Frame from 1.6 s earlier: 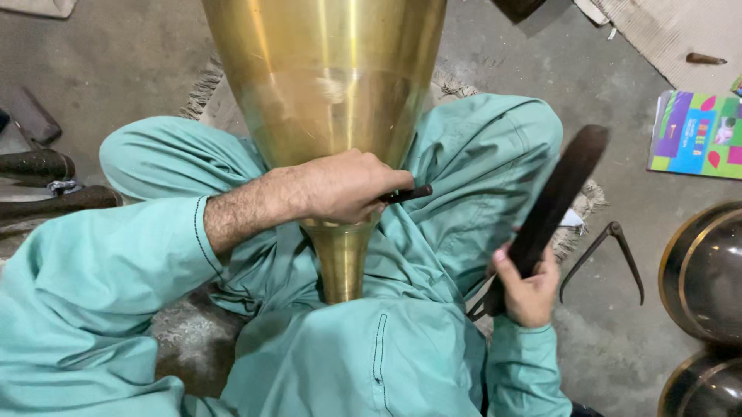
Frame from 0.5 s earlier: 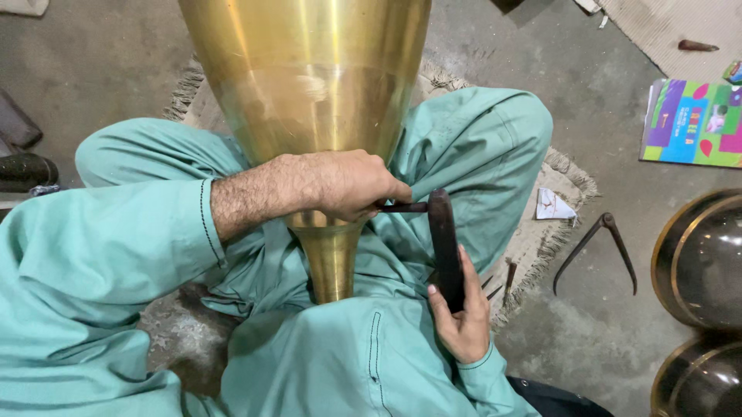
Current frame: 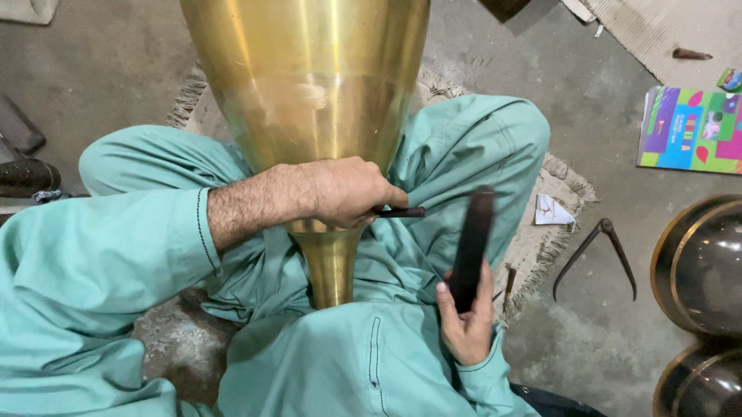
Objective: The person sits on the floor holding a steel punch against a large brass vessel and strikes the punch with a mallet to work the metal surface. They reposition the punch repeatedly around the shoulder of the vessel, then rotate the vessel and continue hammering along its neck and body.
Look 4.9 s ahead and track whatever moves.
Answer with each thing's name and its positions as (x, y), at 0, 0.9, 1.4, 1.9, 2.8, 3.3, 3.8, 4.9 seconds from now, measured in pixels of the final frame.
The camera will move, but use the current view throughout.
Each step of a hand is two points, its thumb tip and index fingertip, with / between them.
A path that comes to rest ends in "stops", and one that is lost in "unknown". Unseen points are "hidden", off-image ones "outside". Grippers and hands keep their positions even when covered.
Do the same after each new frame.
steel punch: (397, 212) (393, 211) (387, 205) (381, 192) (311, 212) (311, 210) (316, 211) (362, 189)
dark wooden mallet bar: (470, 255) (472, 246) (480, 232) (452, 213) (411, 159) (416, 148) (385, 130) (440, 171)
left hand: (368, 218)/(411, 210) (366, 224)/(403, 206) (363, 221)/(395, 203) (357, 214)/(375, 190) (329, 219)/(318, 197) (330, 220)/(314, 203) (332, 219)/(314, 201) (354, 212)/(361, 180)
right hand: (436, 288)/(467, 251) (435, 284)/(465, 244) (443, 270)/(476, 229) (461, 243)/(481, 191) (450, 163)/(384, 110) (468, 156)/(387, 120) (452, 154)/(390, 104) (466, 197)/(447, 145)

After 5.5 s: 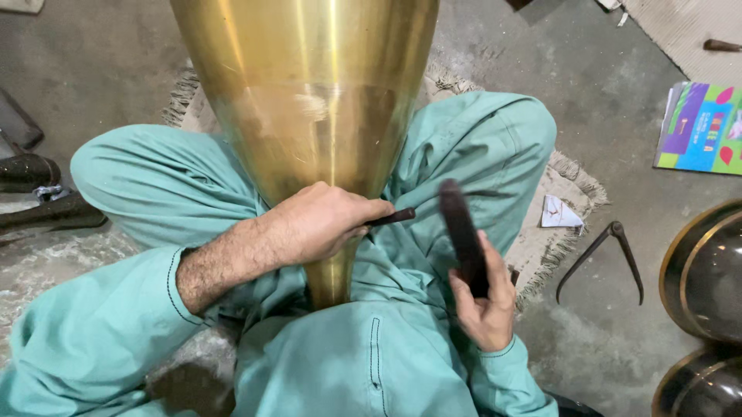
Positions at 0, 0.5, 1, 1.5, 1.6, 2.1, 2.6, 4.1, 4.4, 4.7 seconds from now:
steel punch: (388, 218) (394, 236) (348, 201) (353, 202) (354, 203) (380, 218) (385, 241) (372, 232) (372, 216) (381, 224)
dark wooden mallet bar: (467, 246) (463, 274) (475, 219) (490, 156) (424, 196) (440, 218) (473, 272) (476, 263) (416, 235) (420, 229)
left hand: (365, 235)/(390, 212) (365, 240)/(400, 230) (344, 224)/(349, 187) (347, 224)/(356, 190) (347, 226)/(357, 193) (360, 236)/(386, 214) (356, 249)/(400, 240) (345, 244)/(387, 230) (353, 234)/(389, 209) (353, 236)/(395, 217)
right hand: (454, 274)/(482, 234) (442, 294)/(477, 261) (436, 276)/(458, 230) (446, 226)/(465, 203) (444, 229)/(461, 205) (431, 249)/(454, 241) (418, 284)/(438, 277) (421, 273)/(441, 268) (404, 274)/(422, 259) (407, 272)/(424, 258)

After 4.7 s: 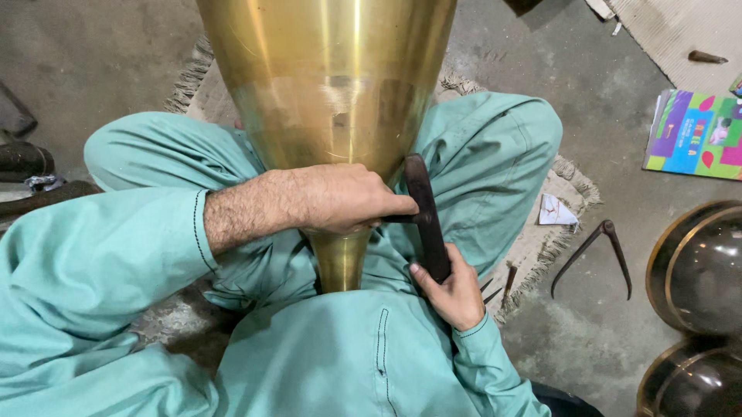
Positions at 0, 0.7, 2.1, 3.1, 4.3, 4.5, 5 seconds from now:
steel punch: (398, 218) (401, 221) (373, 194) (361, 189) (372, 205) (356, 187) (357, 185)
dark wooden mallet bar: (428, 225) (472, 251) (478, 192) (445, 186) (443, 210) (438, 191) (442, 168)
left hand: (370, 229)/(411, 211) (374, 232)/(417, 219) (356, 214)/(379, 183) (349, 211)/(367, 179) (354, 220)/(380, 192) (346, 210)/(359, 177) (347, 211)/(356, 176)
right hand: (416, 267)/(431, 253) (425, 272)/(443, 266) (443, 233)/(456, 222) (469, 225)/(467, 204) (450, 237)/(463, 228) (453, 229)/(455, 211) (471, 208)/(466, 183)

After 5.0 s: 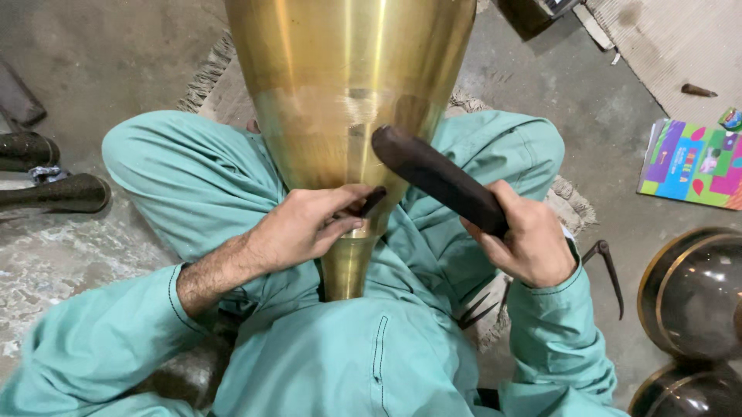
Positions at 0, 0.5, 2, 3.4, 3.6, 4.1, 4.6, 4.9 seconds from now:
steel punch: (370, 202) (403, 232) (398, 230) (392, 230) (389, 224) (373, 208) (342, 195) (325, 197)
dark wooden mallet bar: (454, 189) (437, 231) (484, 262) (460, 247) (483, 237) (457, 203) (428, 162) (394, 132)
left hand: (358, 227)/(369, 193) (377, 245)/(410, 229) (372, 242)/(405, 229) (367, 243)/(404, 227) (363, 239)/(404, 218) (361, 228)/(379, 196) (343, 220)/(339, 197) (335, 220)/(330, 200)
right hand: (482, 231)/(479, 206) (417, 272)/(434, 262) (437, 273)/(455, 268) (449, 264)/(465, 253) (456, 256)/(469, 244) (468, 230)/(479, 210) (468, 177)/(471, 149) (459, 155)/(452, 123)

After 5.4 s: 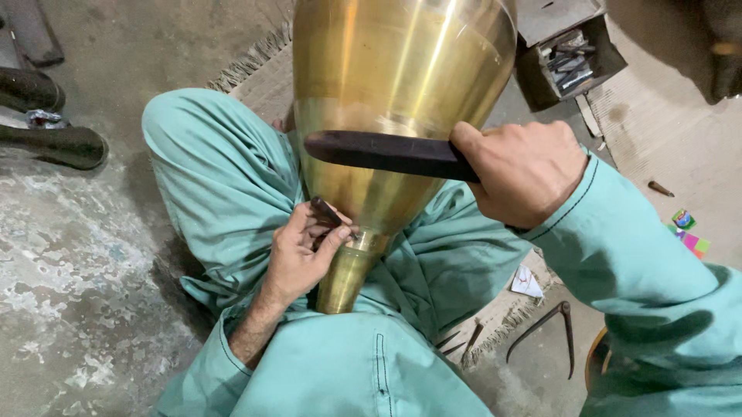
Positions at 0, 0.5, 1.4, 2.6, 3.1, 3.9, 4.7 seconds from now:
large brass vase: (394, 107) (394, 107) (394, 107) (394, 107) (394, 107) (393, 76) (446, 98)
steel punch: (329, 214) (325, 229) (377, 212) (402, 263) (415, 233) (349, 82) (455, 149)
dark wooden mallet bar: (423, 158) (404, 191) (443, 180) (448, 291) (478, 259) (492, 143) (530, 178)
left hand: (341, 232)/(334, 218) (343, 233)/(337, 221) (370, 233)/(375, 207) (377, 263)/(412, 263) (385, 238)/(416, 230) (367, 100)/(352, 72) (464, 169)/(465, 140)
right hand: (481, 171)/(470, 150) (470, 186)/(446, 162) (468, 217)/(475, 199) (436, 297)/(452, 304) (432, 279)/(443, 275) (452, 174)/(457, 171) (488, 202)/(500, 196)

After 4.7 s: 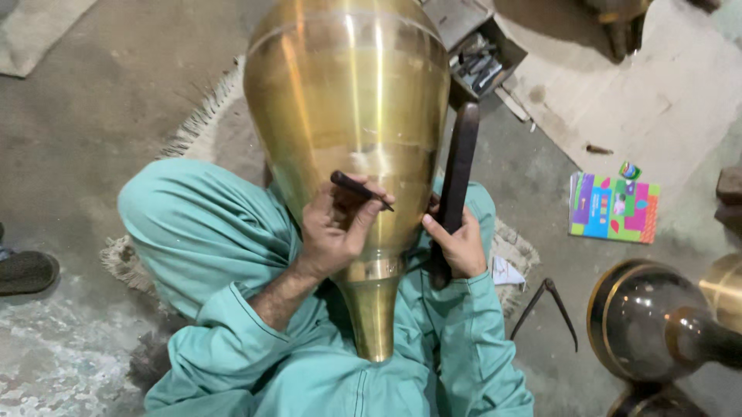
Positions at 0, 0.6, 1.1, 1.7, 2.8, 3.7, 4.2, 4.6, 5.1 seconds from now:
large brass vase: (351, 141) (348, 158) stops
steel punch: (361, 190) (390, 250) (406, 253) (403, 255) (419, 286) (416, 291) (412, 287) (412, 274) (420, 275)
dark wooden mallet bar: (454, 188) (473, 273) (433, 259) (483, 230) (447, 317) (477, 329) (476, 322) (476, 303) (415, 306)
left hand: (375, 205)/(366, 180) (383, 272)/(395, 243) (393, 272)/(406, 244) (392, 273)/(405, 246) (399, 294)/(429, 285) (391, 296)/(428, 290) (391, 293)/(422, 285) (395, 286)/(421, 272) (396, 284)/(422, 272)
right hand: (424, 219)/(435, 211) (443, 302)/(452, 294) (446, 290)/(457, 267) (465, 267)/(478, 251) (448, 324)/(461, 318) (453, 329)/(464, 324) (457, 325)/(467, 317) (452, 314)/(462, 307) (412, 329)/(426, 321)

